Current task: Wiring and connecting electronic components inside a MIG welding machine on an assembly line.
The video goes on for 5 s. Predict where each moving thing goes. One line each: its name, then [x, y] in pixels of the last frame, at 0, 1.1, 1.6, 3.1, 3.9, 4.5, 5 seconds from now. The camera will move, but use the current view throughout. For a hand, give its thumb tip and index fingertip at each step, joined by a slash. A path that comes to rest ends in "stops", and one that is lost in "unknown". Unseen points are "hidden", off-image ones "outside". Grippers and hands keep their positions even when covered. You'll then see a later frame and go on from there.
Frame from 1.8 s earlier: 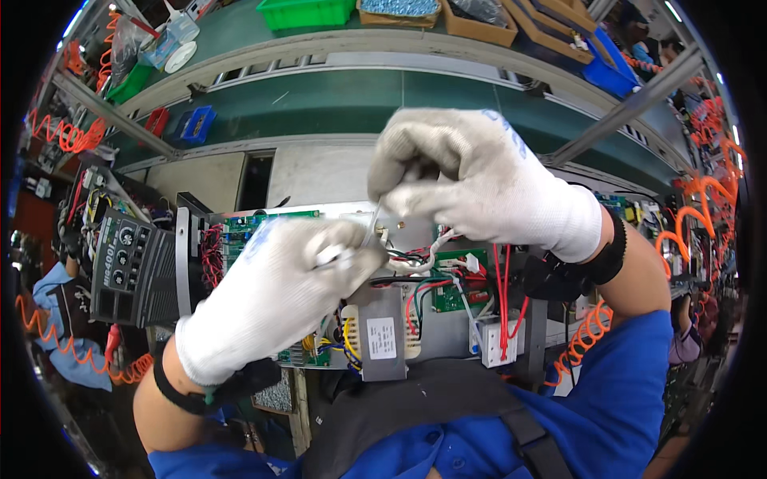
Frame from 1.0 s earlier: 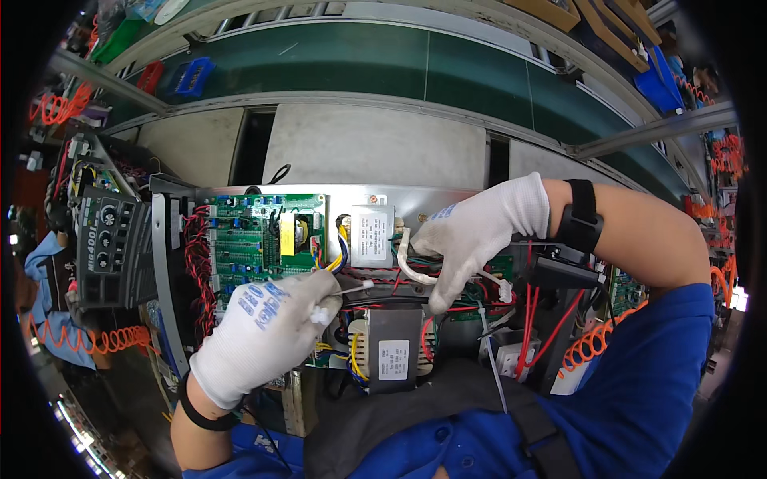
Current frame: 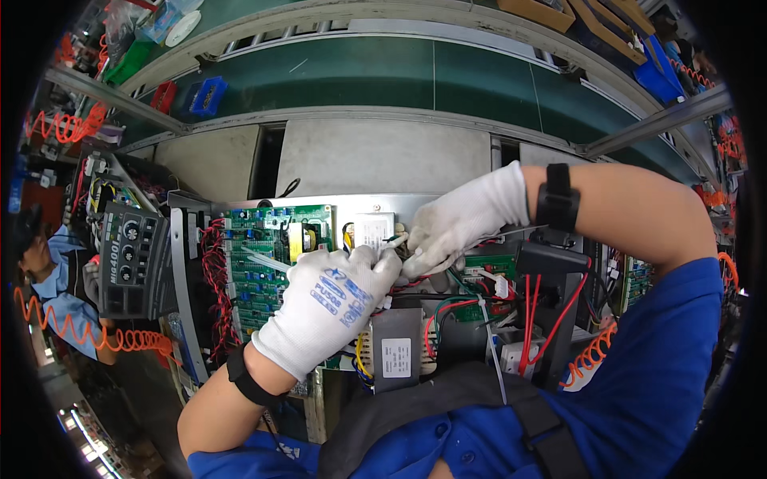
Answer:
bunch of white cable ties: [271, 262] [230, 317] [383, 287] [363, 254] [369, 263] [366, 268] [383, 232]
white cable tie: [393, 243] hidden [392, 247] [403, 254] [403, 267] [408, 247] [412, 216]
white sleeved wire bundle: [405, 254] [394, 255] [393, 259] hidden [429, 273] [430, 270] [422, 277]
left hand: [369, 291]/[382, 261] [353, 314]/[339, 318] [387, 292]/[369, 290] [399, 263]/[404, 278] [405, 274]/[394, 290] [403, 268]/[410, 269] [408, 243]/[411, 257]
right hand: [411, 281]/[438, 277] [402, 293]/[425, 287] [405, 284]/[425, 286] [421, 257]/[426, 254] [413, 265]/[412, 263] [448, 267]/[434, 252] [423, 276]/[428, 277]

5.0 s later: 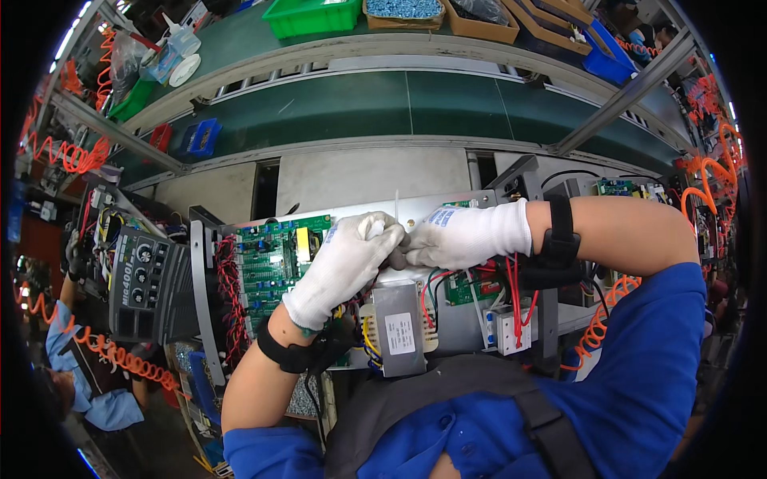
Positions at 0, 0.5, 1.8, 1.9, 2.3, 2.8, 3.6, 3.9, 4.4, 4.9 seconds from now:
bunch of white cable ties: [374, 226] [267, 257] [320, 318] [325, 310] [335, 292] [329, 294] hidden hidden hidden hidden
yellow and blue wire bundle: [343, 263] [343, 263] [348, 272] [352, 266] [356, 261] [353, 269] [349, 265] [344, 271] [362, 264] [353, 271]
left hand: [396, 232]/[400, 246] [301, 260]/[316, 254] [323, 317]/[331, 312] [329, 313]/[335, 308] [331, 293]/[337, 292] [333, 289]/[339, 288] [328, 272]/[330, 267] [331, 284]/[331, 284] [341, 279]/[343, 278] [338, 312]/[342, 308]
right hand: [413, 261]/[418, 266] [404, 267]/[400, 235] [383, 278]/[385, 266] [381, 264]/[386, 254] [374, 263]/[380, 247] [381, 281]/[370, 280] [361, 274]/[348, 255] [352, 293]/[357, 272] [365, 296]/[378, 280] [372, 303]/[372, 286]

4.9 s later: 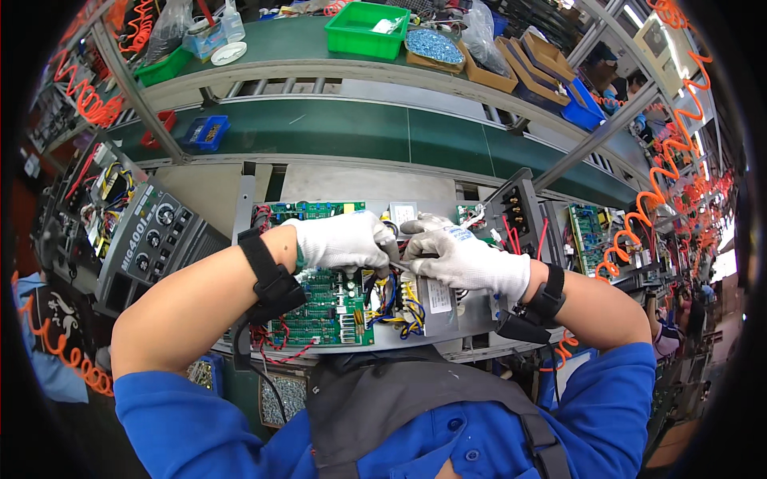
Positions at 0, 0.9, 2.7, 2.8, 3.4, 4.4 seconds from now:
yellow and blue wire bundle: [393, 245] [395, 254] [369, 322] stops
red and black wire bundle: [266, 329] [266, 329] [266, 329] [266, 329] [266, 329] [275, 282]
left hand: [391, 270]/[389, 271] [390, 273]/[378, 269] [396, 293]/[386, 298] [394, 332]/[387, 337] [314, 413]/[309, 389] [297, 315]/[281, 303]
right hand: [414, 267]/[409, 258] [407, 269]/[407, 267] [437, 275]/[430, 276] [438, 308]/[430, 315] [364, 396]/[368, 381] [299, 273]/[282, 272]

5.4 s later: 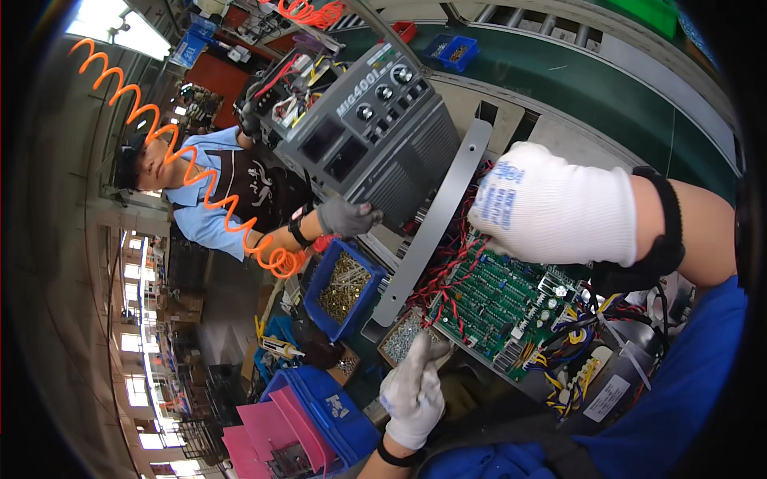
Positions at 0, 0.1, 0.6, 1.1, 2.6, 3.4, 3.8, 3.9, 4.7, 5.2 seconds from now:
bunch of white cable ties: hidden hidden [428, 387] [430, 388] hidden [416, 372] [418, 377] [419, 379] [424, 392] [410, 375]
white cable tie: hidden hidden [426, 345] [408, 336] hidden hidden hidden hidden [414, 329] [417, 328]
red and black wire bundle: [453, 257] [422, 291] [396, 304] [378, 319] [411, 286] [394, 292] [391, 297] [389, 296] [384, 309] [374, 318]
left hand: [435, 365]/[424, 330] [458, 382]/[457, 344] [429, 364]/[432, 337] [415, 341]/[421, 322] [414, 320]/[420, 318] [410, 331]/[420, 324] [418, 344]/[417, 311] [416, 346]/[418, 312] [417, 341]/[431, 342] [423, 318]/[435, 323]
right hand: [499, 245]/[505, 227] [485, 285]/[468, 265] [416, 317]/[396, 297] [419, 301]/[411, 293] [441, 278]/[449, 264] [432, 333]/[404, 317] [446, 313]/[405, 294] [440, 323]/[387, 308] [418, 306]/[419, 295] [391, 302]/[406, 308]

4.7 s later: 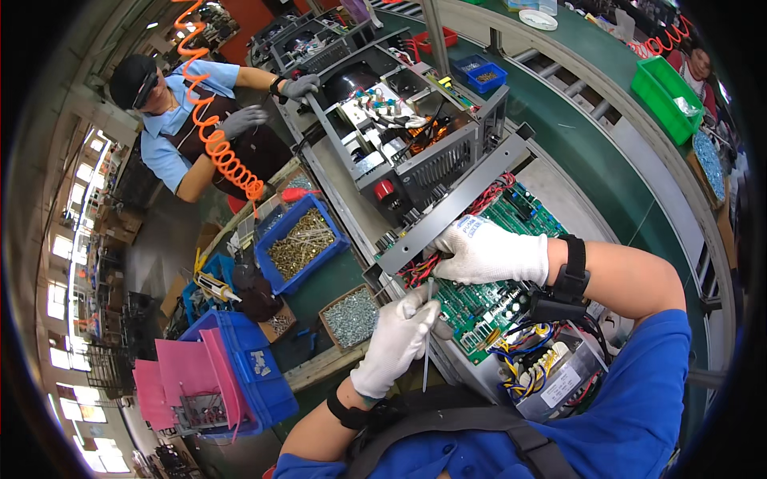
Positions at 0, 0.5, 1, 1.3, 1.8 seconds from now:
bunch of white cable ties: [427, 353] [418, 334] [409, 315] [425, 313] [430, 316]
white cable tie: [430, 291] [436, 290] [443, 289] [448, 279] [444, 288]
red and black wire bundle: [429, 261] [421, 267] [455, 233] stops
left hand: [434, 302]/[440, 307] [434, 284]/[441, 292] [436, 292]/[436, 278] [447, 295]/[442, 285] [449, 292]/[439, 268]
right hand: [442, 269]/[436, 262] [427, 258]/[430, 269] [461, 290]/[451, 280] [463, 271]/[453, 266] [463, 297]/[456, 290]

